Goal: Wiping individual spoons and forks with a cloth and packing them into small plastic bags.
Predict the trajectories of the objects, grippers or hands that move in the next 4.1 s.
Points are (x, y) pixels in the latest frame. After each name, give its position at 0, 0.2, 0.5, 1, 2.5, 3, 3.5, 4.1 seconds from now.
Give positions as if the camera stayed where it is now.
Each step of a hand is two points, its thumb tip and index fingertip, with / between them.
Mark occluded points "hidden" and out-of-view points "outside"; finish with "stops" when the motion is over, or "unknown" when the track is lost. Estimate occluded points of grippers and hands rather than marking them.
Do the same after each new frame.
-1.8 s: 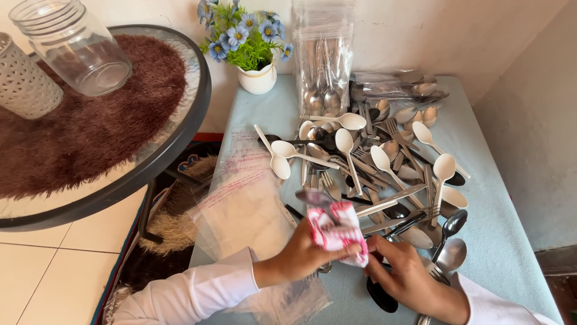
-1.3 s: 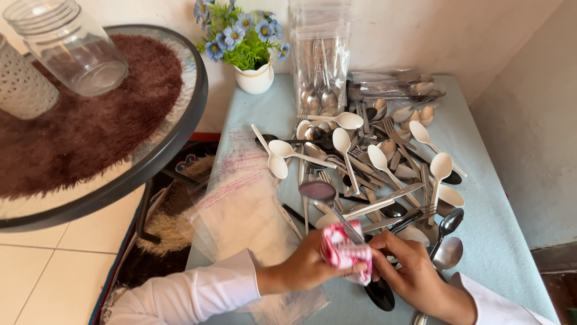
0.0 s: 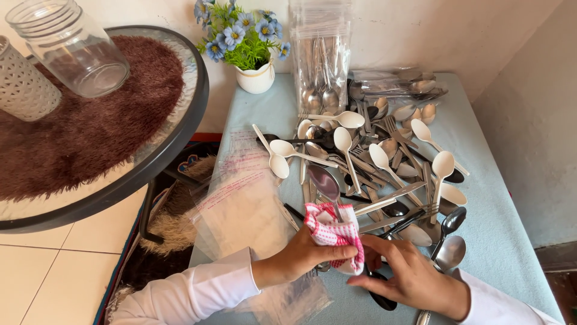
pink and white checked cloth: (335, 235) (344, 246) (342, 232) (370, 114) (371, 148) (366, 157) (358, 170) (358, 170)
metal spoon: (341, 219) (350, 224) (346, 206) (379, 70) (441, 56) (353, 133) (287, 189) (284, 226)
left hand: (355, 254)/(355, 245) (360, 270)/(365, 259) (359, 251)/(361, 240) (385, 133)/(385, 126) (380, 167)/(363, 161) (335, 154)/(322, 148) (6, 108)/(36, 115) (75, 113)/(99, 101)
right hand: (353, 284)/(360, 238) (356, 279)/(365, 251) (358, 267)/(356, 232) (387, 86)/(378, 80) (430, 65)/(437, 72) (365, 142)/(371, 142) (320, 190)/(272, 197) (314, 224)/(264, 219)

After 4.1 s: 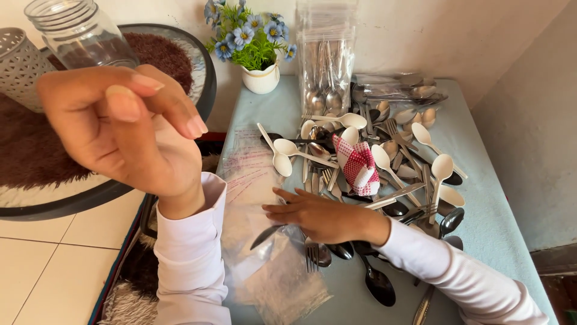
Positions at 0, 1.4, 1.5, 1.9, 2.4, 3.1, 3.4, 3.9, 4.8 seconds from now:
metal spoon: (287, 222) (407, 99) (417, 92) (442, 79) (432, 97) (442, 78) (447, 98) (428, 117) (377, 154)
small clear plastic bag: (257, 203) (317, 125) (314, 139) (333, 139) (334, 159) (340, 151) (343, 155) (347, 155) (366, 156)
left hand: (119, 94)/(133, 87) (320, 87)/(322, 82) (323, 85)/(330, 84) (341, 96)/(342, 93) (355, 109)/(352, 108) (367, 125)/(349, 130) (367, 135)/(355, 141) (365, 142)/(358, 139) (366, 126)/(377, 135)
right hand: (315, 221)/(267, 215) (410, 120)/(393, 87) (418, 119)/(401, 84) (447, 91)/(439, 76) (430, 110)/(418, 99) (448, 91)/(438, 70) (454, 103)/(449, 92) (441, 120)/(432, 113) (416, 123)/(407, 115)

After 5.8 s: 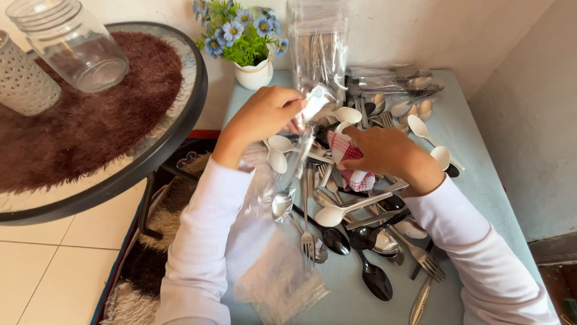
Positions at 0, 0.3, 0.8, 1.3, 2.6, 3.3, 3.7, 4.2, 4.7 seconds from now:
pink and white checked cloth: (351, 161) (357, 150) (340, 131) (334, 98) (324, 80) (314, 51) (307, 60) (296, 61) (309, 50)
metal spoon: hidden hidden hidden hidden (423, 70) (388, 71) (374, 94) (352, 106) (365, 114)
small clear plastic bag: (298, 152) (283, 164) (283, 164) (283, 164) (283, 164) (283, 164) hidden hidden hidden
left hand: (301, 108)/(306, 118) (295, 106)/(291, 102) (354, 120)/(349, 136) (332, 86)/(333, 95) (320, 75)/(330, 78) (316, 68)/(325, 59) (330, 76)/(323, 52) (321, 74)/(316, 59) (345, 81)/(343, 70)
right hand: (341, 163)/(346, 135) (360, 148)/(352, 121) (343, 138)/(339, 83) (388, 116)/(389, 117) (449, 77)/(446, 82) (440, 96)/(439, 110) (418, 114)/(427, 123) (370, 130)/(355, 112) (385, 149)/(372, 96)

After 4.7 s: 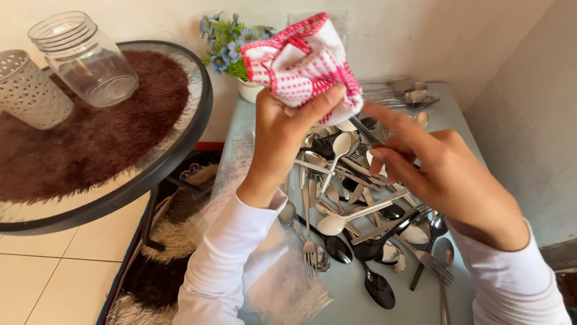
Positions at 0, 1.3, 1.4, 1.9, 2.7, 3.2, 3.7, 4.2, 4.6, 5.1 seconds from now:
pink and white checked cloth: (305, 70) (308, 68) (327, 82) (306, 66) (301, 77) (312, 99) (321, 86) (381, 172) (403, 173) (320, 85)
metal spoon: (359, 125) (362, 133) (362, 140) (363, 131) (370, 137) (371, 142) (385, 130) (410, 169) (433, 167) (435, 132)
left hand: (339, 95)/(337, 85) (335, 89)/(333, 78) (355, 106)/(353, 101) (331, 85)/(327, 90) (332, 105)/(323, 83) (351, 130)/(346, 103) (337, 102)/(326, 88) (339, 155)/(358, 151) (374, 172)/(390, 144) (350, 116)/(353, 116)
right hand: (379, 157)/(365, 109) (379, 168)/(387, 173) (373, 170)/(390, 176) (382, 166)/(390, 166) (397, 171)/(394, 166) (376, 168)/(374, 166) (416, 155)/(411, 147) (432, 178)/(426, 178) (454, 174)/(440, 168) (466, 146)/(446, 139)

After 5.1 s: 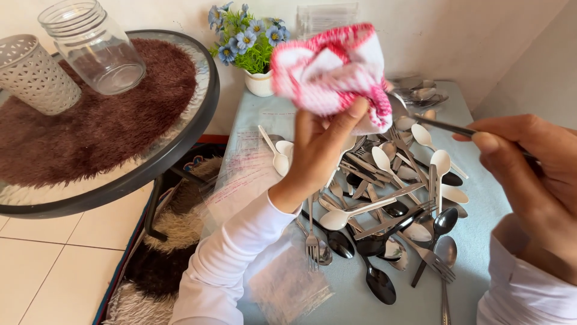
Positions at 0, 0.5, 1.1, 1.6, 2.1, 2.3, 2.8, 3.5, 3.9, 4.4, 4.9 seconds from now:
pink and white checked cloth: (334, 76) (365, 62) (311, 61) (317, 63) (348, 81) (356, 85) (381, 102) (397, 118) (402, 118) (421, 139) (396, 100)
metal spoon: (448, 127) (403, 88) (376, 108) (379, 113) (364, 86) (364, 84) (390, 100) (405, 74) (410, 73) (447, 78) (532, 63)
left hand: (362, 108)/(365, 109) (368, 98)/(368, 66) (324, 78)/(324, 55) (332, 83)/(334, 54) (370, 105)/(367, 77) (377, 106)/(380, 88) (387, 116)/(399, 111) (400, 137)/(415, 131) (411, 140)/(427, 128) (428, 158)/(437, 129) (404, 131)/(402, 131)
right hand: (480, 142)/(459, 134) (444, 129)/(422, 89) (426, 143)/(414, 128) (416, 147)/(419, 83) (403, 149)/(421, 75) (404, 151)/(423, 69) (410, 181)/(418, 92) (406, 178)/(410, 127) (448, 152)/(425, 131) (437, 85)/(429, 94) (545, 58)/(517, 71)

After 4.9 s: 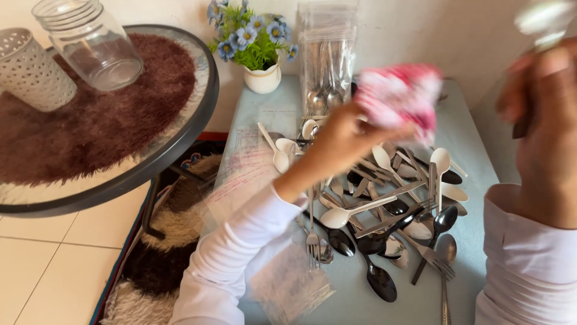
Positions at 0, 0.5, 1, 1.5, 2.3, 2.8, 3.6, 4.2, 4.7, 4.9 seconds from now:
pink and white checked cloth: (399, 99) (335, 68) (341, 72) (343, 70) (356, 115) (328, 81) (392, 181) (352, 199) stops
metal spoon: (296, 167) (296, 167) (296, 167) (296, 167) (296, 167) (296, 167) (296, 167) (296, 167) (328, 163) (332, 164)
metal spoon: (536, 63) (381, 104) (376, 106) (380, 111) (389, 123) (397, 110) (388, 148) (386, 127) (456, 89) (461, 97)
small clear plastic bag: (279, 155) hidden hidden hidden hidden hidden (281, 159) (280, 160) (329, 146) (334, 152)
left hand: (407, 130)/(405, 130) (367, 87)/(358, 74) (367, 93)/(357, 77) (368, 93)/(362, 88) (350, 87)/(343, 84) (334, 79)/(328, 68) (290, 109)/(264, 99) (277, 122)/(267, 124) (341, 123)/(337, 122) (354, 132)/(346, 132)
right hand: (550, 59)/(520, 71) (389, 113)/(387, 124) (381, 112)/(377, 122) (379, 119)/(375, 134) (407, 128)/(401, 137) (415, 123)/(404, 129) (390, 161)/(380, 162) (392, 130)/(376, 128) (466, 93)/(465, 82) (473, 101)/(474, 89)

